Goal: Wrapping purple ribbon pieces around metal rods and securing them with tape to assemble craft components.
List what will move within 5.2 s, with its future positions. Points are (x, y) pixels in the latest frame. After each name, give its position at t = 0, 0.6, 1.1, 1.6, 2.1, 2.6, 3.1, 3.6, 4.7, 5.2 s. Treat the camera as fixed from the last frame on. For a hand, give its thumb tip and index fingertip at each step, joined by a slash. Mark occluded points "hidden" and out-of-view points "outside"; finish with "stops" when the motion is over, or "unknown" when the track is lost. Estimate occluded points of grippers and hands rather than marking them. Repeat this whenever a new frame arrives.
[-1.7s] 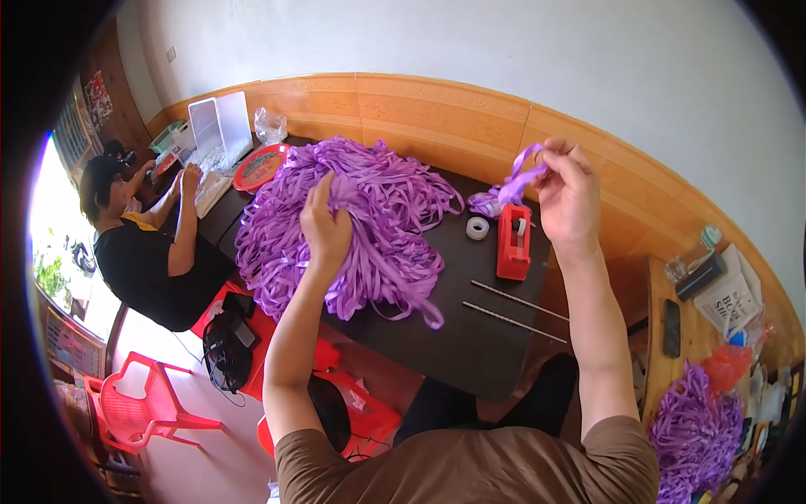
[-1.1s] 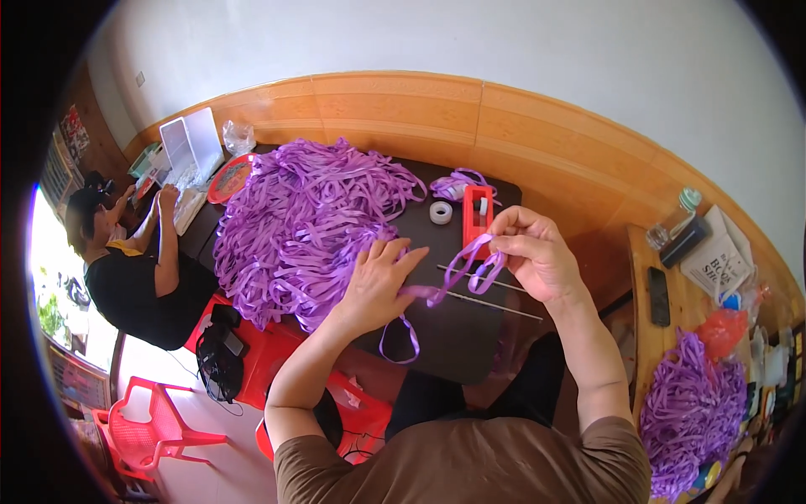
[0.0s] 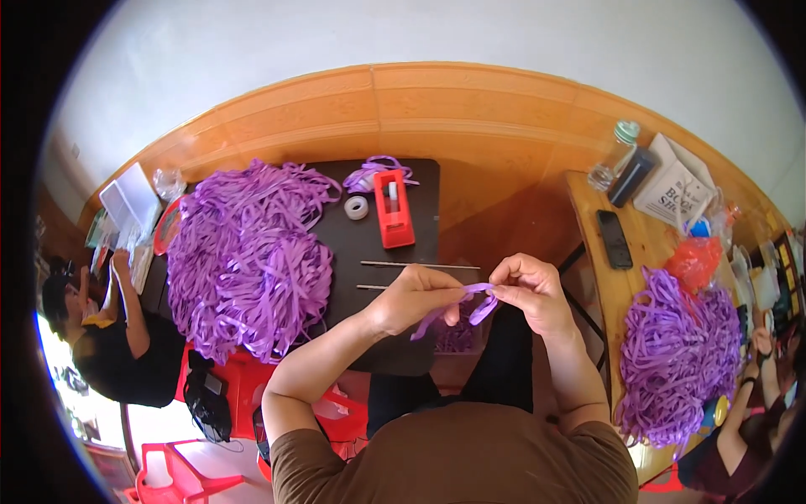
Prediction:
purple ribbon strip: (474, 294) (469, 294) (463, 328) (470, 339) (485, 321) (487, 314) (506, 327) (474, 320) (488, 313) (475, 338)
left hand: (459, 296)/(468, 303) (457, 270)/(467, 281) (451, 327)/(461, 300) (478, 332)/(486, 327) (480, 326)/(489, 328) (466, 308)/(482, 311) (461, 371)/(473, 378) (419, 315)/(438, 326) (482, 306)/(489, 315) (478, 313)/(478, 323)
right hand: (497, 291)/(496, 281) (479, 314)/(462, 284) (492, 302)/(492, 292) (494, 312)/(491, 302) (494, 314)/(491, 290) (500, 324)/(502, 324) (550, 299)/(546, 297) (523, 305)/(525, 298) (511, 320)/(507, 300) (492, 315)/(493, 305)

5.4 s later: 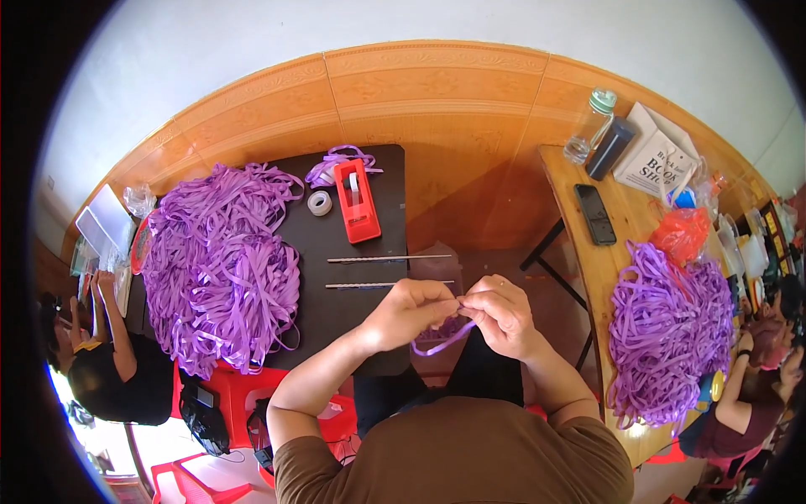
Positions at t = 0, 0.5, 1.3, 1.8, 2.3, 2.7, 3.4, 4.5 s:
purple ribbon strip: (448, 338) (447, 347) (456, 362) (430, 289) (429, 295) (432, 294) (431, 289) (432, 302)
left hand: (454, 306)/(454, 317) (455, 292)/(456, 291) (364, 237)/(374, 254) (237, 290)/(244, 283) (246, 296)/(251, 288) (246, 285)/(254, 283) (264, 285)/(264, 269) (251, 291)/(258, 283)
right hand: (467, 308)/(467, 301) (470, 298)/(470, 293) (543, 263)/(544, 257) (618, 273)/(612, 270) (627, 279)/(620, 272) (628, 280)/(621, 274) (629, 282)/(622, 279) (627, 288)/(621, 284)

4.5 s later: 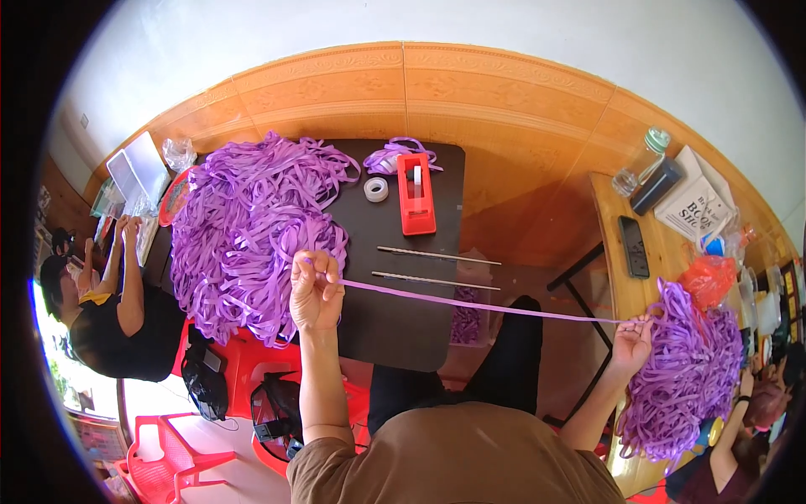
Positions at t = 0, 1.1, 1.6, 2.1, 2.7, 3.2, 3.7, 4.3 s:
purple ribbon strip: (479, 306) (477, 357) (476, 347) (465, 352) (465, 346) (472, 346) (504, 335) (507, 327)
left hand: (298, 264)/(307, 257) (466, 330)/(472, 324) (469, 331)/(475, 325) (470, 335)/(471, 334) (470, 328)/(473, 330) (473, 331)/(475, 331) (492, 358)/(497, 342) (500, 351)/(502, 353)
right hand: (652, 324)/(647, 318) (493, 332)/(486, 325) (493, 326)/(488, 320) (488, 340)/(484, 329) (489, 329)/(486, 324) (493, 331)/(493, 324) (526, 316)/(525, 312) (525, 295)/(529, 297)

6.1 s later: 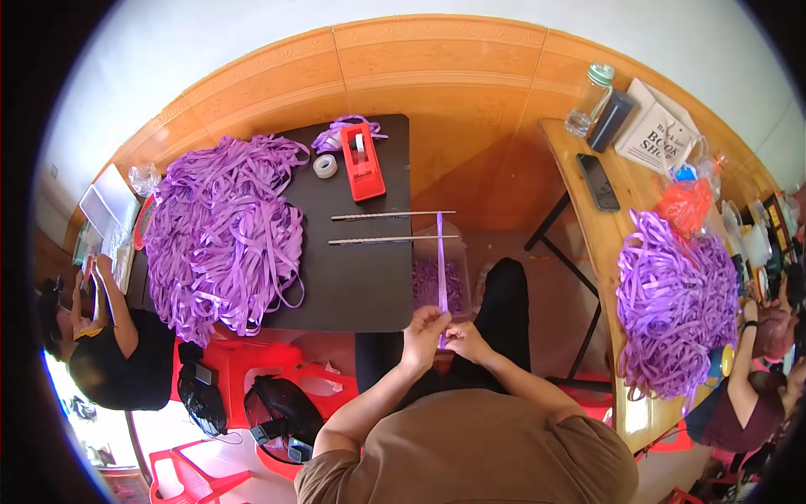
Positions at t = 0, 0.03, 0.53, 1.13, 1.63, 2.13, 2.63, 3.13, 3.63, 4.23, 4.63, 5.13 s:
purple ribbon strip: (442, 280) (444, 279) (444, 289) (442, 285) (442, 284) (447, 285) (443, 206) (444, 242) (445, 248) (443, 260) stops
left hand: (448, 316)/(447, 313) (446, 315)/(445, 312) (445, 327)/(447, 324) (442, 334)/(444, 329) (443, 339)/(446, 333) (430, 338)/(450, 341) (451, 298)/(461, 295) (442, 238)/(432, 220) (449, 271)/(455, 268) (440, 311)/(451, 309) (442, 321)/(448, 322) (441, 327)/(448, 330)
right hand: (445, 342)/(445, 342) (447, 344)/(448, 345) (441, 370)/(441, 366) (471, 283)/(466, 271) (448, 298)/(442, 286) (451, 275)/(445, 261) (437, 171)/(436, 181) (444, 229)/(439, 234) (446, 291)/(442, 296) (445, 287)/(442, 289) (442, 292)/(440, 297) (448, 313)/(439, 300)

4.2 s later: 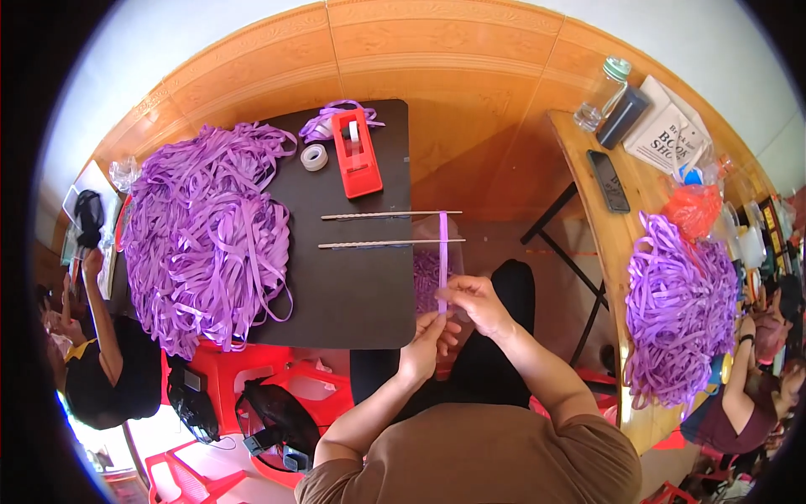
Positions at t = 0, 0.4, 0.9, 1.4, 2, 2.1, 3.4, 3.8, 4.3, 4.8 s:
purple ribbon strip: (443, 262) (444, 266) (444, 264) (444, 237) (446, 239) (446, 239) (442, 233) (442, 233) (445, 231) hidden
left hand: (440, 317)/(451, 314) (442, 327)/(448, 328) (441, 335)/(448, 338) (450, 324)/(455, 316) (442, 249)/(428, 229) (442, 243)/(428, 223) (429, 247)/(445, 247) (413, 238)/(447, 240) (416, 232)/(450, 242) (417, 230)/(456, 234)
right hand: (445, 292)/(443, 294) (442, 298)/(441, 303) (450, 322)/(441, 309) (466, 265)/(459, 252) (440, 216)/(440, 218) (437, 228)/(433, 229) (443, 258)/(436, 259) (446, 259)/(438, 263) (416, 179)/(412, 179) (358, 150)/(361, 156)

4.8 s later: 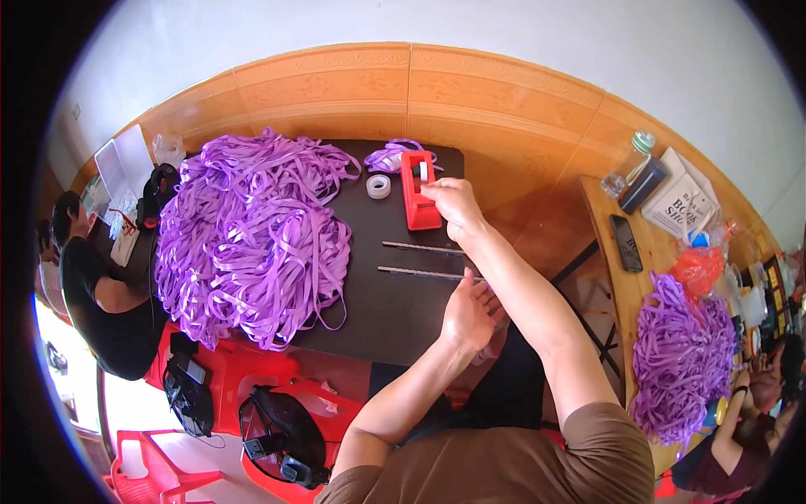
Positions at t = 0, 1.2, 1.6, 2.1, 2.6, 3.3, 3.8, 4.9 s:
piece of clear tape: hidden (423, 207) (426, 219) (488, 247) (487, 271) stops
left hand: (467, 269)/(495, 278) (468, 277)/(493, 273) (470, 276)/(492, 273) (464, 276)/(493, 281) (464, 278)/(491, 284) (472, 280)/(493, 284) (471, 283)/(492, 284) (467, 286)/(491, 286)
right hand: (421, 189)/(422, 194) (424, 216)/(426, 223) (426, 221)/(429, 226) (495, 250)/(500, 256) (492, 274)/(499, 277) (488, 278)/(497, 282) (504, 268)/(493, 273) (479, 275)/(469, 274)

